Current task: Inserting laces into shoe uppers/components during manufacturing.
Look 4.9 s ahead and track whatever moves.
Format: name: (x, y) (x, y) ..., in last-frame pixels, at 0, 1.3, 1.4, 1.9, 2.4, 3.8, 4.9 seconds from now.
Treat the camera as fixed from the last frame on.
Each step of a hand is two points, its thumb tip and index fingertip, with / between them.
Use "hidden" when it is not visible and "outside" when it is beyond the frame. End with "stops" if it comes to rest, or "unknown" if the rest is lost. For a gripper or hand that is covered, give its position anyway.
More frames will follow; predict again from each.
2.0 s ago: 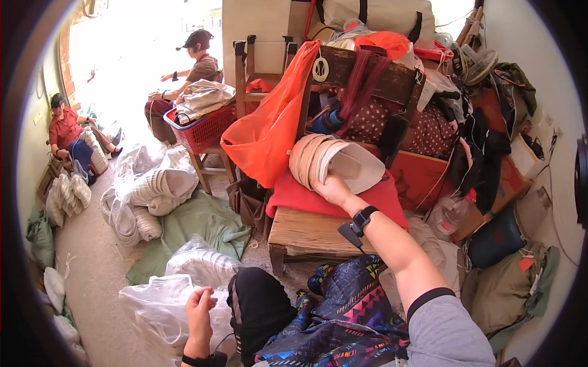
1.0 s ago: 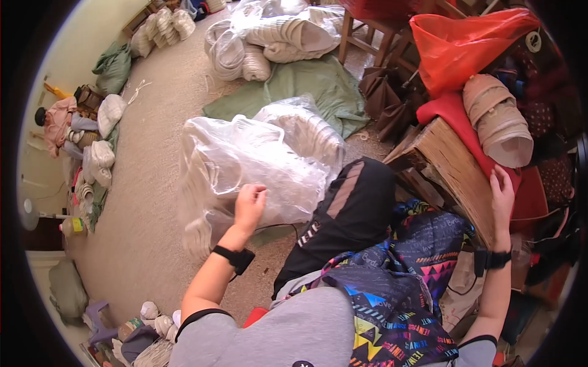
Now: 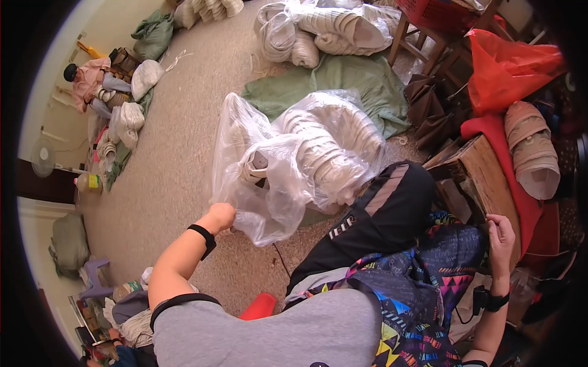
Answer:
clear plastic bag of shoe uppers: (257, 172) (254, 173) (246, 176) (248, 173) (300, 150) stops
white mesh shoe upper: hidden hidden hidden (248, 176) (255, 191) (456, 268) (448, 252)
left hand: (230, 220)/(228, 220) (237, 217)/(236, 215) (224, 223)/(221, 221) (240, 189)/(240, 183) (229, 203)/(235, 187) (429, 235)/(452, 231) (460, 242)/(471, 219)
right hand: (493, 223)/(491, 219) (485, 223)/(483, 221) (485, 224)/(483, 221) (482, 221)/(480, 219) (484, 224)/(482, 222) (490, 268)/(489, 266) (416, 332)/(416, 330)

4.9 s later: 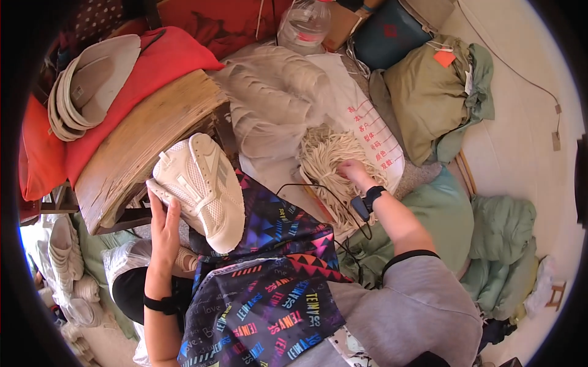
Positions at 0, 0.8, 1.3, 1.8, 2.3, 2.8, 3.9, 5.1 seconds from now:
white mesh shoe upper: (202, 191) (203, 190) (198, 194) (198, 194) (195, 202) (204, 192) stops
flat white shoelace: (340, 171) (311, 162) (188, 218) (191, 201) (183, 193) (208, 197) (204, 192) (208, 198)
left hand: (174, 201)/(155, 178) (164, 210)/(148, 187) (179, 228)/(190, 224) (127, 216)/(140, 202) (166, 201)/(178, 185) (213, 217)/(196, 204) (213, 214)/(193, 192) (206, 216)/(193, 196)
right hand: (338, 166)/(336, 166) (310, 163)/(310, 165) (204, 220)/(200, 212) (259, 178)/(258, 175) (193, 189)/(187, 190) (215, 190)/(227, 186) (213, 183)/(218, 177) (217, 184)/(217, 178)

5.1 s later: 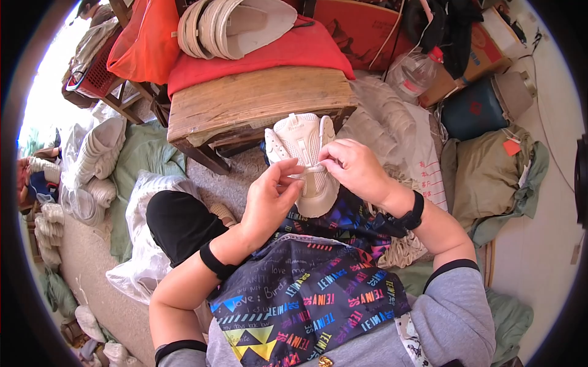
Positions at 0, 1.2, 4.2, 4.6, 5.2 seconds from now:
white mesh shoe upper: (305, 163) (304, 163) (324, 167) (324, 167) (301, 163)
flat white shoelace: (310, 170) (306, 170) (328, 168) (305, 171) (307, 167)
left hand: (299, 183)/(296, 162) (300, 183)/(294, 160) (94, 248)/(89, 243) (81, 244)/(83, 241) (284, 169)/(284, 173)
right hand: (325, 163)/(326, 158) (317, 162)/(322, 158) (462, 180)/(460, 172) (468, 199)/(468, 197) (329, 155)/(328, 159)

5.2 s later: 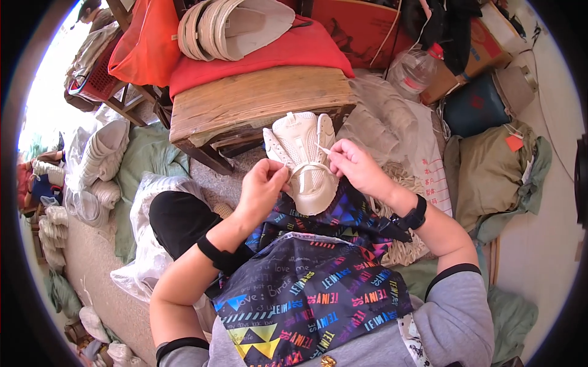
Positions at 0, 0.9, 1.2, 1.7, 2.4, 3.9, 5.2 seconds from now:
flat white shoelace: (308, 165) (308, 165) (308, 166) (309, 167) (306, 165) (299, 152) (357, 135)
left hand: (285, 167)/(285, 171) (291, 173)/(284, 172) (292, 173)/(288, 160) (291, 185)/(285, 170) (291, 163)/(285, 165) (289, 135)/(301, 136) (333, 181)/(346, 187)
right hand: (330, 152)/(328, 157) (322, 160)/(327, 161) (326, 163)/(332, 158) (328, 165)/(320, 149) (324, 173)/(321, 153) (311, 146)/(314, 145) unknown

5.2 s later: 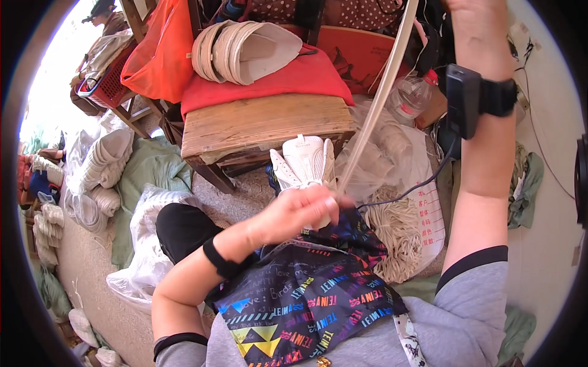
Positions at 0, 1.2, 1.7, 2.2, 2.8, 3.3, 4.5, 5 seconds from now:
white mesh shoe upper: (305, 174) (305, 174) (305, 174) (305, 174) (305, 174) (304, 183) (306, 189) (301, 189)
flat white shoelace: (354, 161) (301, 185) (296, 184) (305, 127) (294, 132) (300, 130) (305, 183) (307, 185)
left hand: (333, 200)/(344, 206) (279, 194)/(278, 196) (263, 174)/(267, 188) (245, 8)/(225, 57) (240, 29)/(240, 57) outside/(227, 14) (107, 192)/(110, 188) (270, 171)/(277, 178)

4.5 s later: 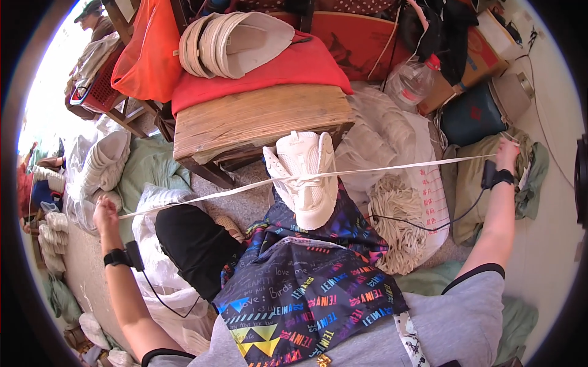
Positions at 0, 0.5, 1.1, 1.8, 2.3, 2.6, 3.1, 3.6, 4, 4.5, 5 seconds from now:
flat white shoelace: (304, 178) (306, 180) (306, 179) (303, 184) (298, 180) (310, 175) (312, 173) (323, 171) (307, 157) (300, 169) (372, 186)
left hand: (101, 197)/(103, 192) (266, 167)/(274, 173) (283, 183)/(284, 197) (281, 190)/(283, 204) (285, 185)/(274, 172) (292, 189)/(292, 173) (302, 173)/(297, 173) (324, 167)/(324, 174) (301, 155)/(299, 144) (291, 150)/(284, 131) (352, 215)/(352, 232)
right hand: (493, 130)/(492, 130) (332, 150)/(329, 150) (328, 173)/(332, 172) (323, 175)/(325, 172) (323, 165)/(313, 156) (333, 175)/(327, 167) (325, 172)/(329, 169) (322, 145)/(323, 150) (313, 141)/(311, 143) (300, 143)/(296, 145) unknown

